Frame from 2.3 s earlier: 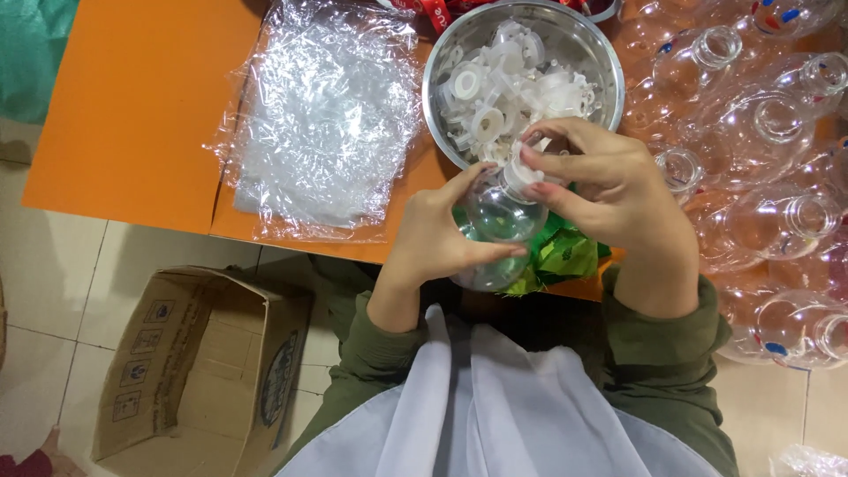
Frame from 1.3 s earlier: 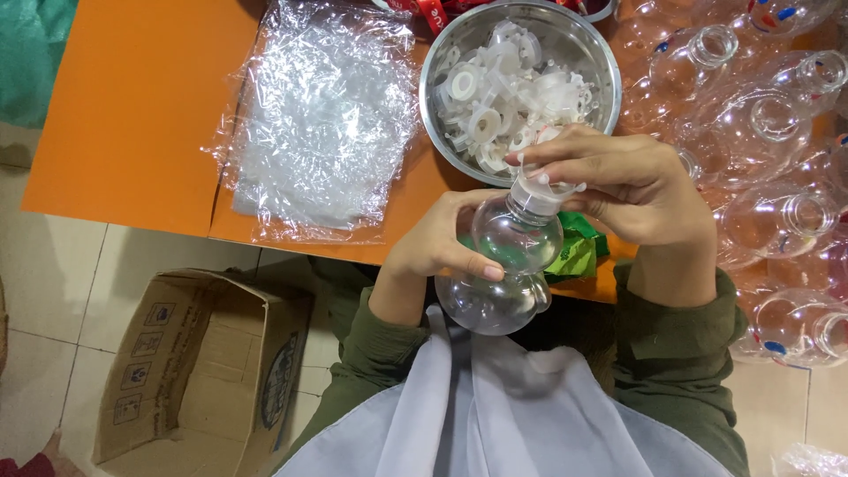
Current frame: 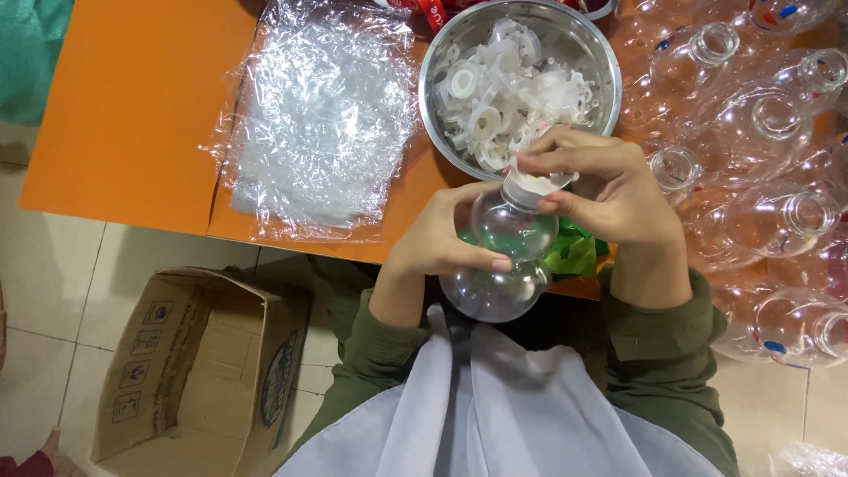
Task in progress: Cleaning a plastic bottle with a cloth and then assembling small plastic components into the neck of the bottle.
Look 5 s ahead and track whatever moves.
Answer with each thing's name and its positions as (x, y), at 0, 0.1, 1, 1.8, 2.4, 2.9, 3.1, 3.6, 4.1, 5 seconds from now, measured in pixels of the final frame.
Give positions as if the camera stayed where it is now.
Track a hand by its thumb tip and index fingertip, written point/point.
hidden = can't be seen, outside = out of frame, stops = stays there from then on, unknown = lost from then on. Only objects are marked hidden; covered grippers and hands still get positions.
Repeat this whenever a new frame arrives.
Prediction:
clear bear-shaped plastic bottle: (502, 254) (503, 247) (498, 262) (500, 273) (492, 277) (498, 246) (493, 240) (469, 225) (410, 194) (410, 188)
white plastic bottle cap: (529, 187) (527, 182) (525, 181) (537, 205) (532, 207) (535, 174) (563, 132) (543, 131) (510, 146) (505, 117)
left hand: (510, 265)/(525, 185) (519, 264)/(517, 177) (483, 255)/(532, 207) (501, 294)/(533, 216) (470, 271)/(531, 230) (520, 274)/(505, 181) (513, 270)/(493, 174) (489, 255)/(463, 159) (441, 213)/(370, 139) (434, 230)/(357, 152)
right hand: (540, 206)/(520, 163) (536, 200)/(520, 156) (547, 201)/(525, 163) (558, 238)/(539, 207) (551, 215)/(542, 211) (545, 192)/(534, 167) (600, 114)/(577, 132) (576, 108)/(532, 122) (493, 169)/(503, 121) (487, 128)/(510, 114)

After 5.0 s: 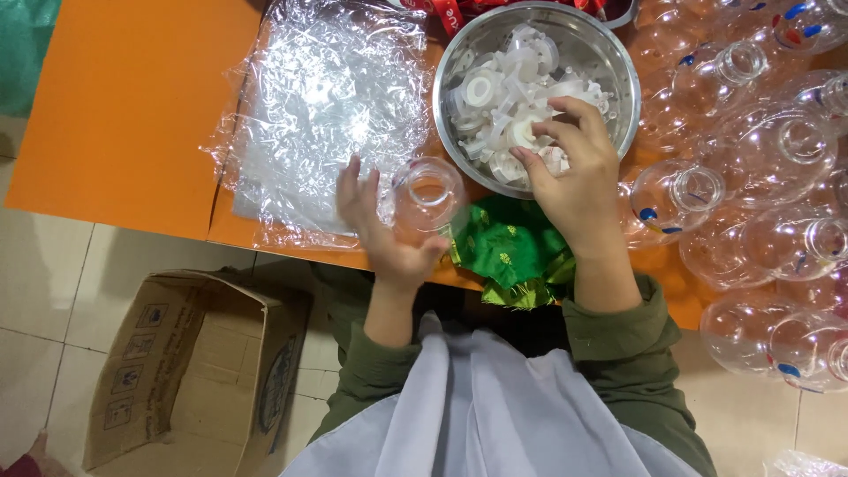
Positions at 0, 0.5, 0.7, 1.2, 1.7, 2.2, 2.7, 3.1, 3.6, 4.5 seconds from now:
white plastic bottle cap: (531, 134) (549, 162) (540, 167) (537, 167) (519, 168) hidden hidden hidden (524, 184) (512, 193)
left hand: (457, 251)/(376, 166) (522, 187)/(522, 162) (510, 169)/(522, 170) (516, 169)/(519, 171) (533, 179)/(527, 177) (518, 187)/(517, 185) (530, 177)/(529, 169) (528, 149)/(517, 115) (531, 201)/(502, 163) (522, 211)/(489, 177)
right hand: (512, 144)/(536, 131) (536, 173)/(557, 144) (530, 185)/(540, 155) (535, 166)/(544, 146) (548, 134)/(556, 120) (490, 141)/(503, 113) (554, 100)/(559, 70) (587, 117)/(588, 92) (539, 145)/(532, 135) (511, 124)/(510, 130)

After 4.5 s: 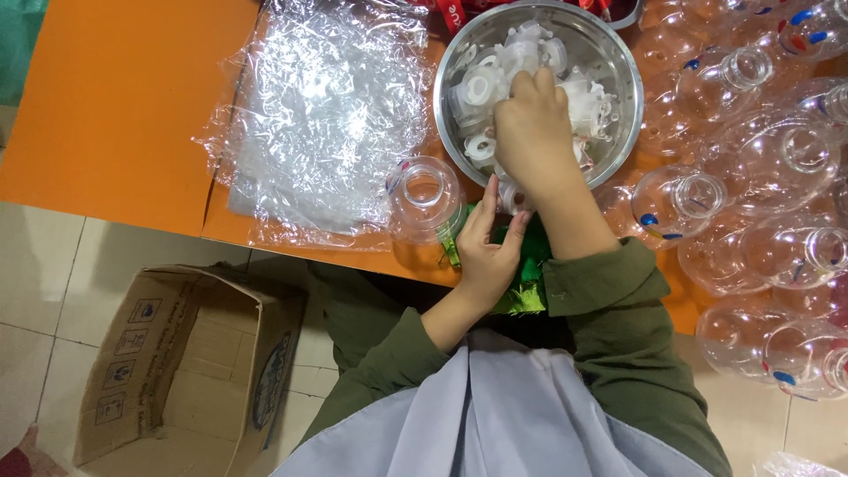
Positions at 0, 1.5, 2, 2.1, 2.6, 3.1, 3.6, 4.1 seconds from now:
white plastic bottle cap: (511, 196) hidden (510, 205) (513, 202) (516, 201) (531, 216) (539, 222) (535, 213)
small white plastic stopper: hidden hidden hidden hidden (557, 184) (544, 237) (550, 242) (551, 245)
left hand: (522, 215)/(490, 179) (512, 219)/(484, 182) (519, 221)/(485, 185) (516, 218)/(485, 182) (514, 218)/(483, 177) (530, 235)/(500, 188) (536, 245)/(505, 201) (520, 231)/(506, 204)
right hand: (512, 126)/(511, 132) (485, 145)/(488, 153) (480, 151)/(481, 141) (470, 135)/(486, 145) (566, 179)/(565, 171) (561, 231)/(569, 224) (557, 217)/(563, 224) (565, 225)/(574, 230)

